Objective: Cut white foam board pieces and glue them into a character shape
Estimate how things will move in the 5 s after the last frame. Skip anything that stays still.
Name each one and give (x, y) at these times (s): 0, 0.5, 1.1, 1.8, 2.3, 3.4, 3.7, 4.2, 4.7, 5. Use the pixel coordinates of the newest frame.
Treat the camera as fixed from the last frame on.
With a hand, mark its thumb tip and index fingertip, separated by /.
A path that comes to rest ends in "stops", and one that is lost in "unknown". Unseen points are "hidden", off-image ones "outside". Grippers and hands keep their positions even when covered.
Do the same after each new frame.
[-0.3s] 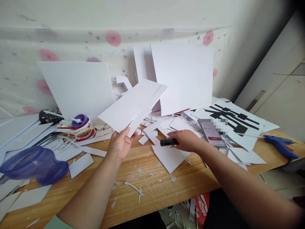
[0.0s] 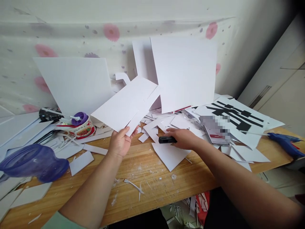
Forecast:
black utility knife: (168, 139) (167, 130) (174, 121) (191, 122) (193, 122) (195, 123) (194, 123) (192, 123) (192, 125) (195, 130)
rectangular white foam sheet: (128, 104) (124, 100) (120, 91) (127, 94) (129, 95) (128, 96) (127, 96) (127, 98) (127, 100) (131, 114)
character-shaped white foam cutout: (165, 146) (164, 151) (165, 141) (158, 127) (158, 126) (160, 127) (160, 127) (159, 128) (160, 129) (168, 137)
left hand: (132, 126)/(129, 120) (132, 125)/(126, 116) (128, 124)/(120, 114) (130, 125)/(124, 114) (130, 126)/(126, 116) (132, 126)/(126, 115) (133, 127)/(127, 116) (133, 128)/(128, 116) (126, 124)/(122, 117) (120, 122)/(121, 121)
right hand: (175, 142)/(164, 137) (167, 136)/(170, 134) (169, 129)/(175, 131) (177, 121)/(180, 120) (179, 120)/(182, 119) (179, 122)/(182, 122) (179, 121)/(183, 122) (178, 122)/(181, 121) (179, 124)/(181, 123) (183, 128)/(185, 127)

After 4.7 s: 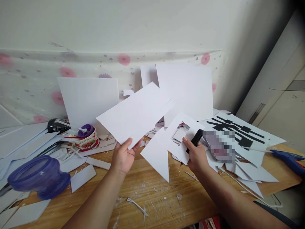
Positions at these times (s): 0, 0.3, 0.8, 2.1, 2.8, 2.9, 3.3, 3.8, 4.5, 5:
black utility knife: (195, 139) (199, 145) (188, 146) (195, 156) (208, 156) (205, 157) (169, 168) (166, 171) stops
rectangular white foam sheet: (135, 114) (136, 126) (140, 139) stops
character-shaped white foam cutout: (166, 142) (172, 151) (170, 172) (156, 177) (158, 174) (158, 174) (157, 163) stops
left hand: (134, 137)/(130, 130) (126, 135)/(127, 133) (149, 148)/(147, 143) (148, 168)/(150, 161) (147, 169)/(152, 169) (147, 172)/(152, 168) (149, 171)/(157, 168) stops
right hand: (183, 138)/(185, 137) (188, 143)/(189, 141) (178, 153)/(179, 150) (184, 157)/(183, 154) (189, 163)/(189, 164) (186, 161)/(184, 160) (155, 174)/(154, 169) (153, 178)/(149, 172) stops

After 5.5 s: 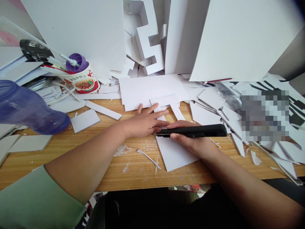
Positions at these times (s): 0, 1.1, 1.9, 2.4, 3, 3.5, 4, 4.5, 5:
black utility knife: (193, 132) (196, 138) (199, 140) (204, 142) (215, 150) (225, 160) (237, 173) (257, 189) (272, 204)
character-shaped white foam cutout: (170, 122) (172, 127) (171, 130) (171, 131) (171, 133) (171, 135) (171, 134) (172, 133) (173, 133)
right hand: (171, 135)/(167, 128) (175, 140)/(171, 134) (178, 141)/(172, 136) (182, 143)/(177, 137) (190, 148)/(185, 141) (196, 154)/(192, 148) (203, 161)/(200, 155) (216, 173)/(213, 166) (225, 185)/(224, 175)

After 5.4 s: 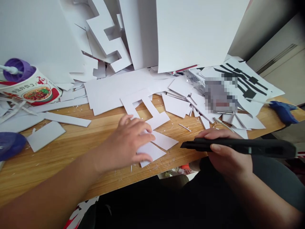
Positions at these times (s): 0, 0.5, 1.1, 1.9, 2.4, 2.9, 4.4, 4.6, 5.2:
black utility knife: (238, 146) (247, 137) (288, 143) (247, 144) (197, 118) hidden (194, 123) (191, 124) (197, 122)
character-shaped white foam cutout: (150, 124) (150, 124) (160, 123) (119, 136) (116, 130) hidden (209, 124) (209, 125) (215, 125)
triangular white foam offcut: (152, 153) (114, 171) stops
left hand: (152, 157)/(153, 141) (137, 148)/(138, 141) (148, 137)/(153, 123) (147, 147)/(146, 135) (147, 145)/(151, 140) (149, 114)/(156, 80) (194, 125)/(195, 84) (197, 127)/(194, 86) (199, 130)/(196, 88)
right hand: (211, 145)/(210, 139) (213, 131)/(215, 126) (242, 133)/(243, 126) (213, 136)/(211, 130) (179, 133)/(172, 127) unknown

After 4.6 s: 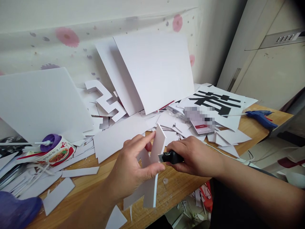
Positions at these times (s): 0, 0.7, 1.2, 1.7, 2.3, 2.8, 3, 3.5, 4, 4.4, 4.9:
black utility knife: (171, 157) (174, 154) (172, 157) (175, 156) (175, 155) (177, 151) (174, 159) (177, 152) (177, 150) (198, 125) (201, 144)
character-shaped white foam cutout: (150, 165) (150, 166) (151, 165) (151, 165) (152, 165) (152, 165) (151, 165) (151, 163) (151, 163) (152, 161) (124, 176)
left hand: (164, 162)/(158, 132) (165, 165)/(159, 134) (166, 165)/(159, 135) (168, 165)/(159, 134) (166, 163)/(160, 135) (167, 163)/(160, 134) (165, 163)/(160, 134) (164, 162)/(159, 134) (164, 162)/(159, 134) (160, 159)/(158, 131) (149, 184)/(158, 165)
right hand: (171, 161)/(169, 156) (172, 160)/(170, 155) (173, 160)/(170, 155) (175, 161)/(172, 155) (173, 159)/(172, 154) (172, 159)/(173, 153) (174, 159)/(173, 155) (174, 159)/(174, 154) (173, 156)/(174, 152) (182, 130)/(186, 129) (188, 136)/(186, 129)

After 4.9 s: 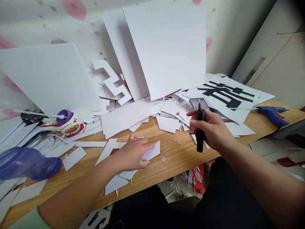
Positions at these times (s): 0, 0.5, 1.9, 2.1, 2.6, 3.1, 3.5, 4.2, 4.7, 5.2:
black utility knife: (201, 128) (176, 136) (173, 144) (172, 146) (170, 152) (172, 155) (174, 157) (178, 155) (181, 153) (182, 153)
character-shaped white foam cutout: (126, 149) (122, 150) (120, 158) stops
left hand: (148, 159)/(157, 145) (148, 155)/(153, 152) (147, 155)/(153, 148) (147, 155)/(153, 149) (149, 154)/(153, 151) (148, 153)/(152, 151) (149, 153)/(152, 152) (147, 153)/(151, 153) stops
right hand: (190, 121)/(188, 115) (170, 138)/(168, 130) (159, 143)/(155, 137) (158, 145)/(154, 138) (158, 148)/(153, 142) (161, 150)/(154, 144) (164, 152)/(155, 145) (167, 152)/(158, 146) (169, 152)/(160, 149) (171, 152)/(162, 147)

